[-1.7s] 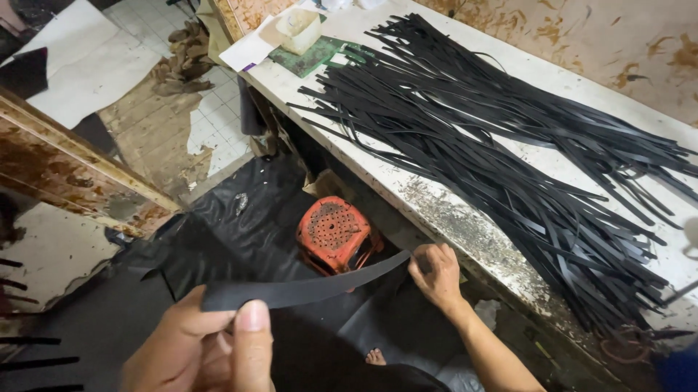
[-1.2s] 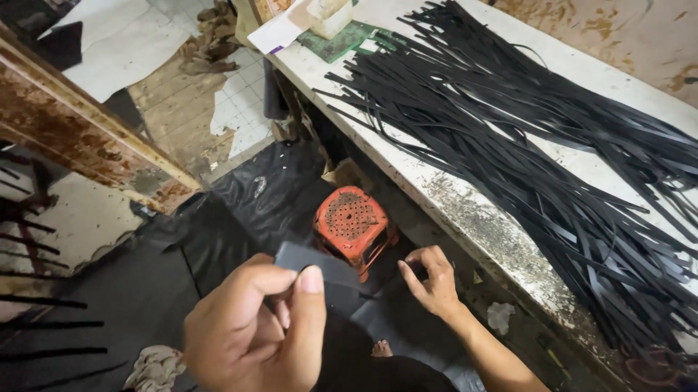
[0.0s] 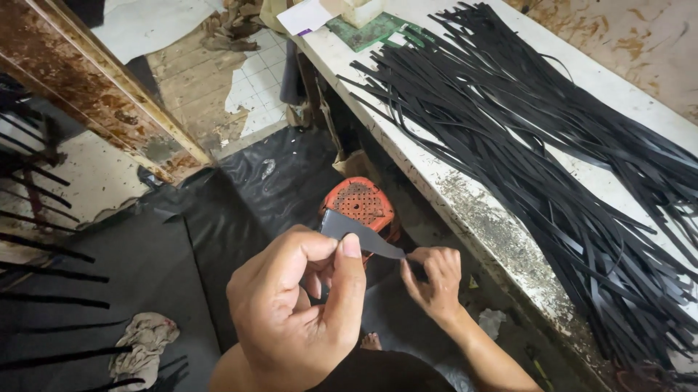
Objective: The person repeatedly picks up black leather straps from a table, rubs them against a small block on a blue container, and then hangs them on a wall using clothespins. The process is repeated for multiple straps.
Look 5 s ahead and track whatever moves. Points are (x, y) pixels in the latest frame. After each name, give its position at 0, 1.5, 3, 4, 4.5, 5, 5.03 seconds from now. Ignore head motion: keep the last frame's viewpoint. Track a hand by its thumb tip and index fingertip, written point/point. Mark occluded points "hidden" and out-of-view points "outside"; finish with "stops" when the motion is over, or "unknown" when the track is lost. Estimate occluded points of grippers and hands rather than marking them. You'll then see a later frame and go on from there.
black leather strap: (376, 243) outside outside outside outside outside outside
left hand: (349, 240)/(334, 280) (388, 46)/(382, 67) outside outside outside outside outside
right hand: (405, 259)/(411, 261) outside outside outside outside unknown

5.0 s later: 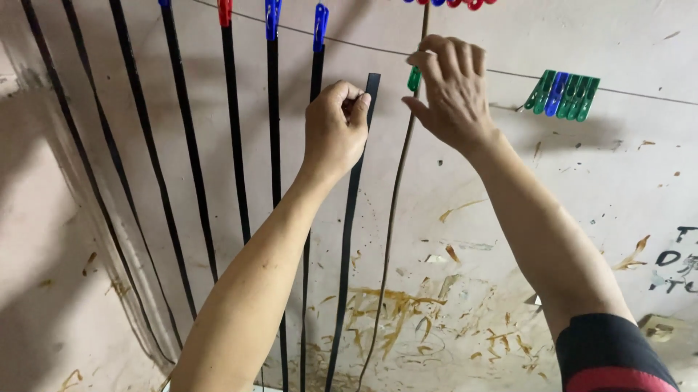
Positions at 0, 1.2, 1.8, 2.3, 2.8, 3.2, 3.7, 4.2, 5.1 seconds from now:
black leather strap: (348, 233) (360, 218) (355, 221) (356, 222) (359, 234) (350, 250) (355, 263) stops
green clothespin: (414, 74) (387, 46) (386, 48) (386, 46) (383, 49) (382, 61) (382, 61) hidden hidden
left hand: (365, 96)/(360, 110) (371, 86)/(372, 95) (372, 83)/(374, 90) (364, 106)/(362, 97) (359, 127)/(356, 116) (358, 155)/(354, 137) (378, 310)/(388, 292) outside outside
right hand: (404, 99)/(416, 60) (388, 23)/(386, 25) (385, 26)/(384, 32) (384, 28)/(382, 34) (384, 28)/(383, 30) (392, 59)/(393, 37) (404, 265)/(397, 253) outside outside

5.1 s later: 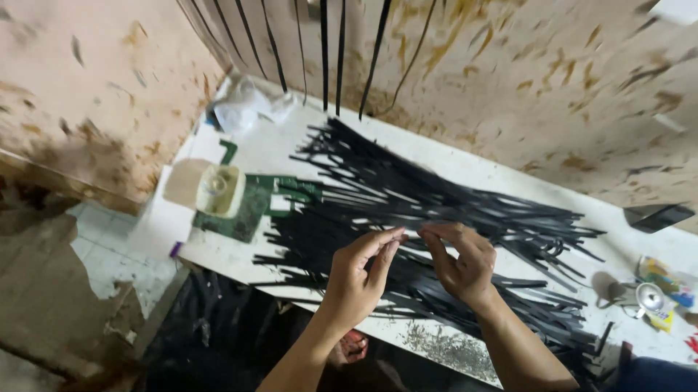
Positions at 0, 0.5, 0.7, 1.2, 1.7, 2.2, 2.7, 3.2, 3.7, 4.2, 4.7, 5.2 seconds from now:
black leather strap: hidden hidden hidden hidden hidden (433, 308) (422, 299) (506, 331) (561, 370) outside outside outside
left hand: (396, 249)/(406, 230) (433, 313)/(436, 306) (458, 332)/(459, 326) (480, 359)/(482, 357) (456, 365)/(455, 361) (452, 332)/(451, 345) (444, 309)/(446, 313) (502, 330)/(502, 324) (554, 375)/(562, 370) outside outside outside
right hand: (424, 236)/(425, 231) (463, 315)/(462, 313) (478, 332)/(475, 330) (493, 344)/(492, 342) (471, 326)/(470, 324) (430, 302)/(432, 300) (420, 303)/(418, 296) (509, 336)/(503, 327) (567, 376)/(567, 366) outside outside outside

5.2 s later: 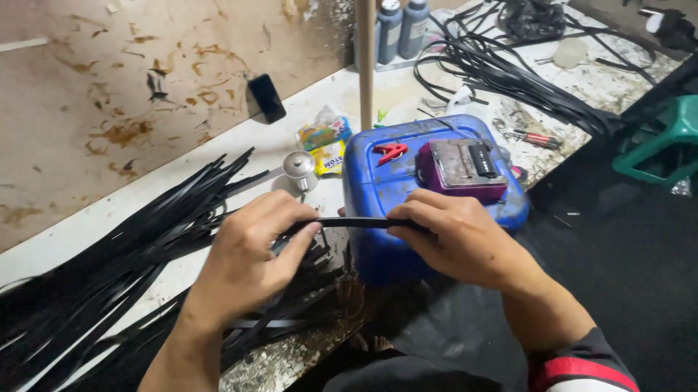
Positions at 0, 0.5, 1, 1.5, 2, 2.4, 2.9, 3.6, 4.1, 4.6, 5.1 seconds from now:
black leather strap: (351, 222) (423, 174) (461, 150) (457, 156) (458, 160) (478, 155) (483, 157) (483, 157) (485, 157) stops
left hand: (316, 226)/(325, 219) (398, 182)/(399, 170) (446, 153)/(452, 147) (447, 154)/(454, 154) (449, 161)/(453, 159) (464, 164)/(464, 163) (464, 167)/(463, 170) (470, 165)/(469, 171) stops
right hand: (392, 226)/(389, 218) (466, 170)/(461, 172) (490, 147)/(485, 149) (474, 154)/(469, 155) (478, 156)/(473, 158) (495, 152)/(494, 155) (510, 151)/(507, 156) (497, 150)/(495, 159) (506, 149)/(501, 159) (507, 152)/(507, 160) (513, 158)/(514, 160)

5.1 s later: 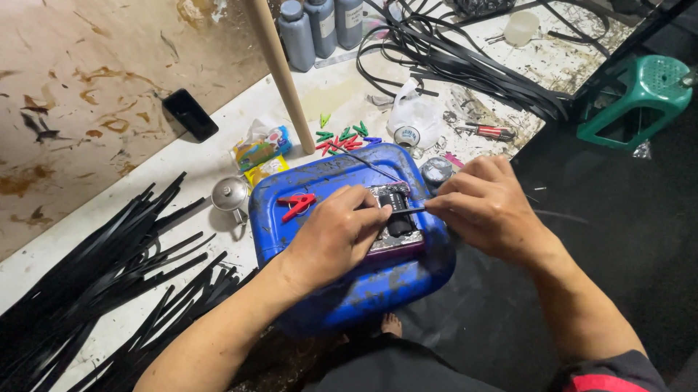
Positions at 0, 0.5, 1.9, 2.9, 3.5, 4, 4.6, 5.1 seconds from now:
right hand: (429, 209)/(431, 210) (434, 207)/(437, 208) (423, 209)/(429, 209) (401, 213)/(408, 217) (430, 213)/(433, 213) (430, 212)/(432, 214) (404, 215)/(411, 215) (409, 216)/(417, 217)

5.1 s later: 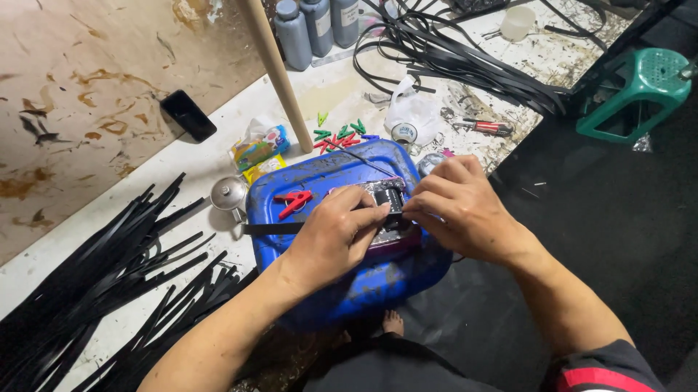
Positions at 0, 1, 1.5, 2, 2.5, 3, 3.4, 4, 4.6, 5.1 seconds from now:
black leather strap: (395, 217) (404, 211) (401, 211) (394, 211) (397, 210) (406, 210) (406, 210) (397, 210) (411, 208) (430, 204)
left hand: (380, 220)/(390, 216) (382, 218)/(388, 217) (381, 218)/(390, 215) (379, 217)/(390, 214) (377, 218)/(391, 213) (376, 218)/(388, 212) (377, 217)/(389, 213) (378, 218)/(391, 212) (376, 223)/(395, 207) (404, 255)/(413, 205)
right hand: (405, 210)/(413, 211) (429, 209)/(434, 207) (417, 210)/(424, 207) (403, 207)/(408, 210) (406, 206)/(414, 209) (429, 208)/(435, 207) (426, 208)/(433, 210) (406, 209)/(409, 206) (425, 205)/(430, 206) (450, 202)/(446, 201)

